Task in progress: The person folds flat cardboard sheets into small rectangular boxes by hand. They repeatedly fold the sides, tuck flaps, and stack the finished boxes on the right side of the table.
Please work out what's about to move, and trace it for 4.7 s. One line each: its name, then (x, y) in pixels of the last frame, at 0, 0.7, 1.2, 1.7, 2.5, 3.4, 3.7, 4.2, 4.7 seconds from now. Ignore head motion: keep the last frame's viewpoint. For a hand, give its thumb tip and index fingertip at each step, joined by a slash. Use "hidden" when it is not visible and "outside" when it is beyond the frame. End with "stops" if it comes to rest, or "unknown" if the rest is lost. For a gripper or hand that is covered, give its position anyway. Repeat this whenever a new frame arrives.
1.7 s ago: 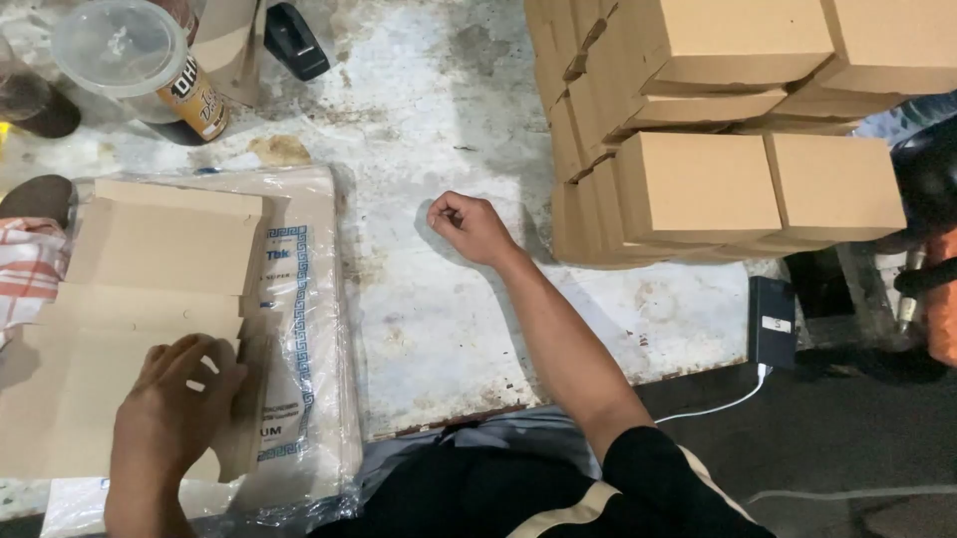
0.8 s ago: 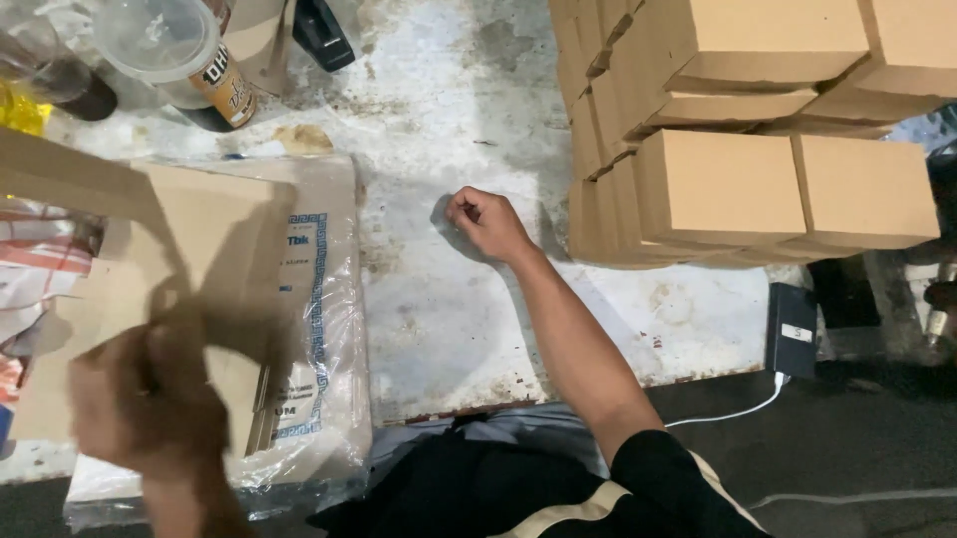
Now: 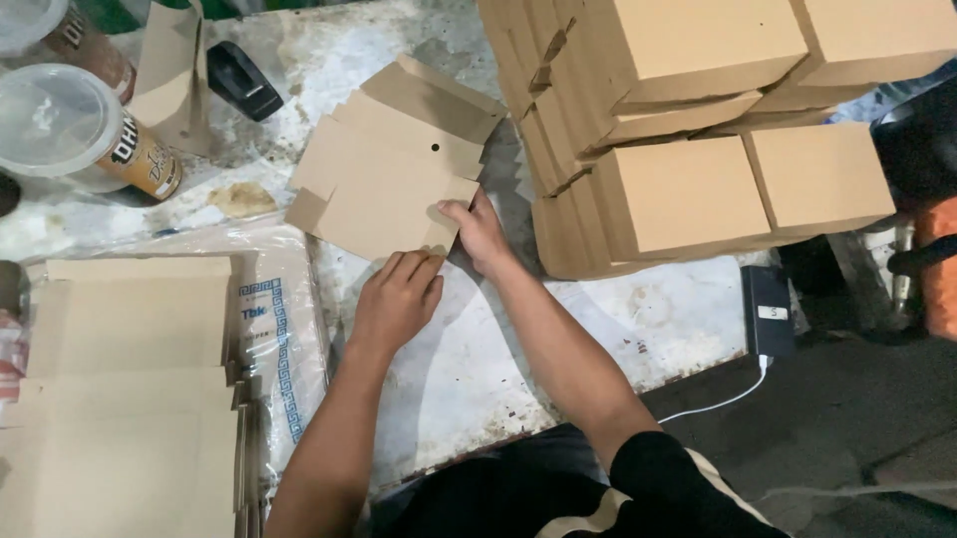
brown cardboard box blank: (396, 167) (390, 123) (388, 142) (350, 136) (347, 138) (346, 143) (348, 145) (379, 154) (342, 159)
left hand: (437, 277)/(441, 263) (426, 263)/(418, 234) (403, 240)/(393, 225) (412, 244)/(395, 222) (409, 238)/(394, 220) (400, 244)/(403, 226) (387, 233)/(385, 218) (354, 231)/(358, 243) (333, 221)/(347, 231)
right hand: (438, 201)/(448, 181) (440, 197)/(445, 198) (438, 203)/(439, 211) (411, 222)/(418, 223) (414, 227)/(413, 235) (402, 247)/(415, 235) (408, 244)/(430, 237) (484, 195)/(492, 188) (398, 275)/(382, 269)

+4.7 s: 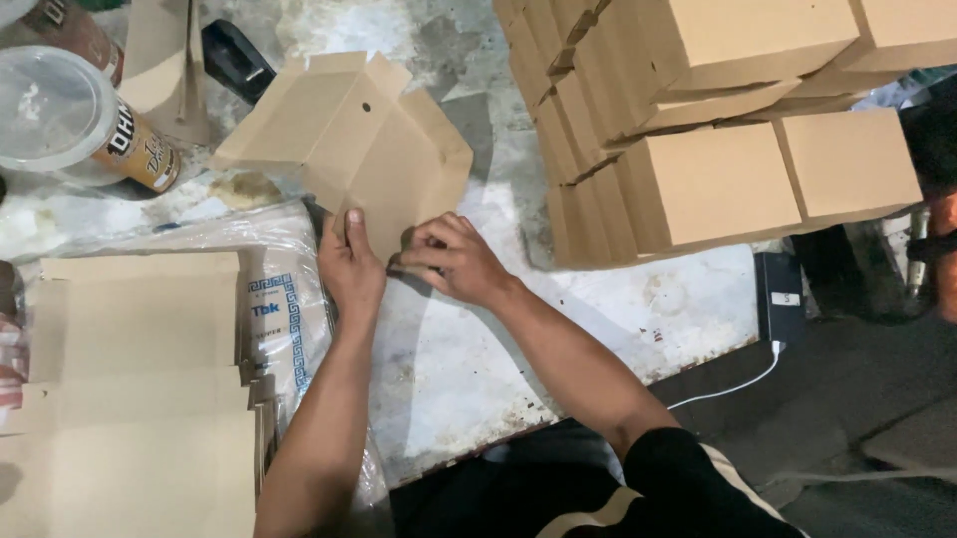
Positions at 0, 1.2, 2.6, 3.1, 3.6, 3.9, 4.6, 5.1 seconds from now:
brown cardboard box blank: (356, 146) (401, 117) (396, 130) (355, 183) (341, 188) (352, 208) (370, 263) (366, 251)
left hand: (349, 212)/(361, 222) (411, 227)/(400, 216) (359, 239)/(352, 245) (417, 234)/(403, 204) (376, 222)/(373, 209) (417, 232)/(415, 229) (421, 241)/(423, 241) (401, 239)/(405, 240)
right hand: (415, 267)/(399, 261) (425, 233)/(426, 224) (490, 191)/(517, 144) (422, 261)/(426, 202) (436, 245)/(447, 238) (438, 227)/(445, 241) (442, 224)/(429, 235) (418, 240)/(416, 203)

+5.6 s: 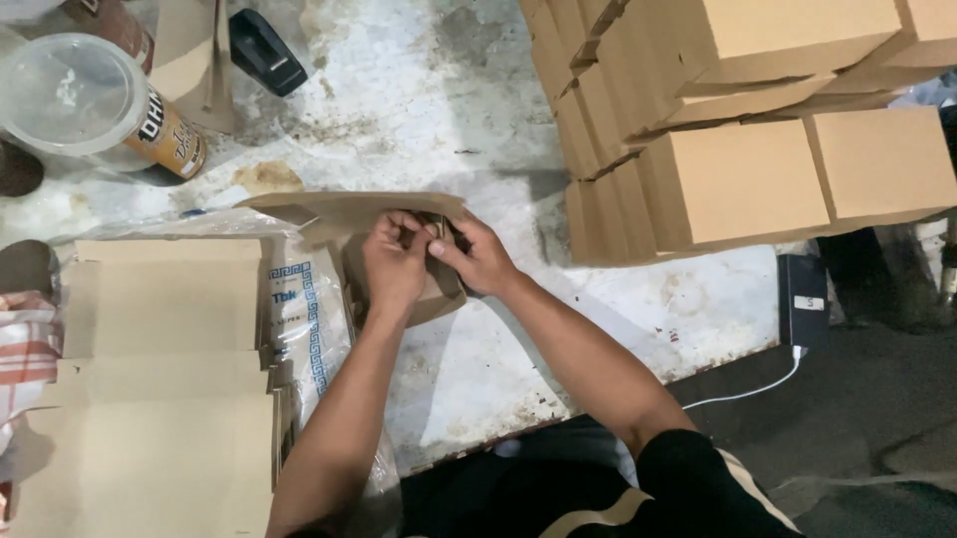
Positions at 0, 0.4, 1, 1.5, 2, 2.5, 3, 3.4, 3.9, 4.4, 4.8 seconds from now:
brown cardboard box blank: (374, 239) (398, 245) (447, 224) (422, 155) (470, 170) (476, 185) (480, 199) (477, 178) (484, 202) (436, 226) (455, 218)
left hand: (425, 226)/(415, 226) (452, 220)/(444, 258) (396, 214)/(373, 174) (404, 214)/(342, 198) (426, 223)/(435, 219) (450, 233)/(438, 230) (446, 230)/(439, 231) (446, 232)/(443, 227) (427, 222)/(429, 199) (371, 218)/(374, 210) (406, 212)/(408, 191)
right hand: (428, 243)/(425, 215) (439, 224)/(424, 194) (508, 169)/(489, 147) (444, 244)/(462, 243) (474, 202)/(481, 184) (483, 212)/(463, 203) (465, 229)/(452, 213) (457, 227)/(449, 205) (477, 215)/(480, 191) (523, 167)/(529, 137) (505, 178)/(493, 176)

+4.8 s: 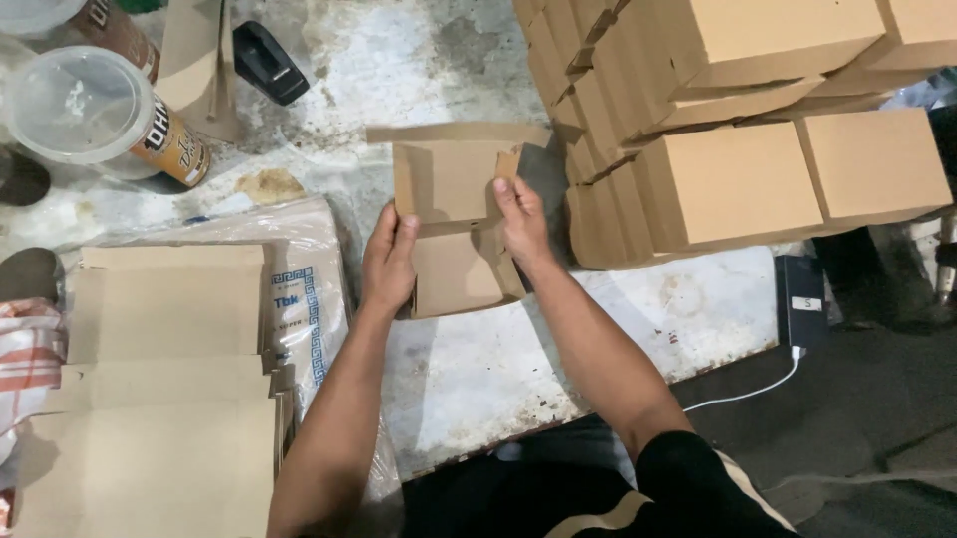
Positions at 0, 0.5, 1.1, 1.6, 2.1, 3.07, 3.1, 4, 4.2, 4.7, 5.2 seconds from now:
brown cardboard box blank: (456, 221) (450, 185) (413, 193) (404, 183) (393, 185) (390, 197) (390, 197) (401, 201) (404, 199) (394, 194) (401, 197)
left hand: (408, 215)/(409, 194) (438, 242)/(418, 221) (449, 242)/(441, 241) (431, 233)/(430, 235) (440, 235)/(436, 240) (452, 238)/(454, 244) (452, 238)/(454, 243) (371, 207)/(364, 190) (402, 217)/(393, 199) (413, 230)/(425, 228) (433, 238)/(441, 241)
right hand: (504, 182)/(493, 180) (477, 205)/(528, 170) (444, 249)/(452, 240) (456, 235)/(463, 224) (452, 235)/(464, 222) (452, 231)/(463, 228) (453, 230)/(464, 228) (456, 233)/(470, 220) (450, 235)/(468, 214) (461, 225)/(456, 221) (453, 237)/(450, 228)

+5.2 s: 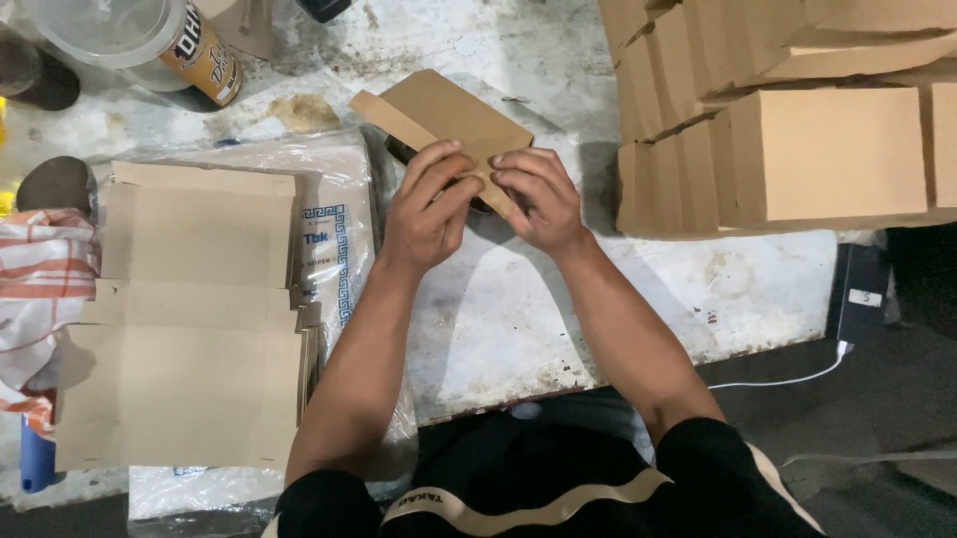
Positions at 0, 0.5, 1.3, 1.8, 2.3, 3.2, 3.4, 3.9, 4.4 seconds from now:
brown cardboard box blank: (444, 134) (442, 130) (435, 123) (432, 123) (444, 138) (491, 159) (456, 139) (480, 113) (501, 109)
left hand: (475, 184)/(483, 187) (514, 204)/(489, 174) (474, 177)/(471, 165) (487, 180)/(481, 177) (503, 201)/(507, 192) (416, 156)/(422, 146) (369, 148)/(372, 134) (479, 177)/(497, 170) (486, 179)/(478, 175)
right hand: (495, 185)/(493, 174) (496, 210)/(494, 171) (495, 170)/(498, 148) (490, 188)/(498, 170) (496, 190)/(510, 181) (554, 136)/(576, 139) (543, 148)/(569, 142) (489, 193)/(504, 173) (499, 179)/(506, 173)

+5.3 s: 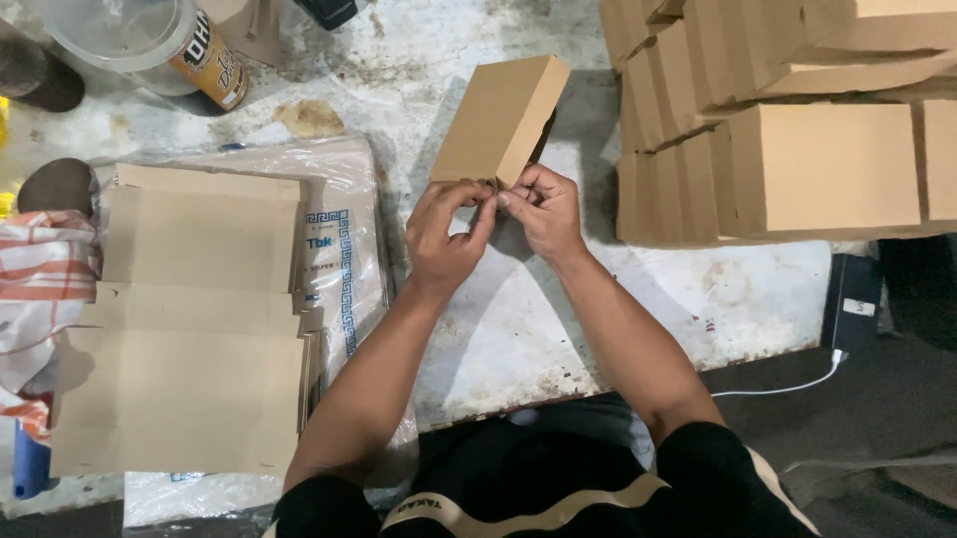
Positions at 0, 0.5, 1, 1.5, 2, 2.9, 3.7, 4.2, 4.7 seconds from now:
brown cardboard box blank: (499, 124) (492, 124) (491, 123) (469, 127) (466, 113) (467, 103) (487, 119) (505, 119) (478, 121)
left hand: (490, 189)/(484, 187) (483, 188)/(482, 192) (500, 189)/(494, 200) (472, 182)/(474, 166) (432, 160)/(418, 137) (385, 150)/(374, 128) (458, 177)/(443, 151) (497, 200)/(490, 174) (512, 203)/(496, 179)
right hand: (501, 194)/(513, 194) (494, 195)/(501, 195) (502, 192)/(493, 185) (517, 185)/(512, 164) (461, 215)/(508, 128) (504, 186)/(519, 146) (497, 187)/(493, 160) (498, 184)/(509, 145) (532, 190)/(574, 122)

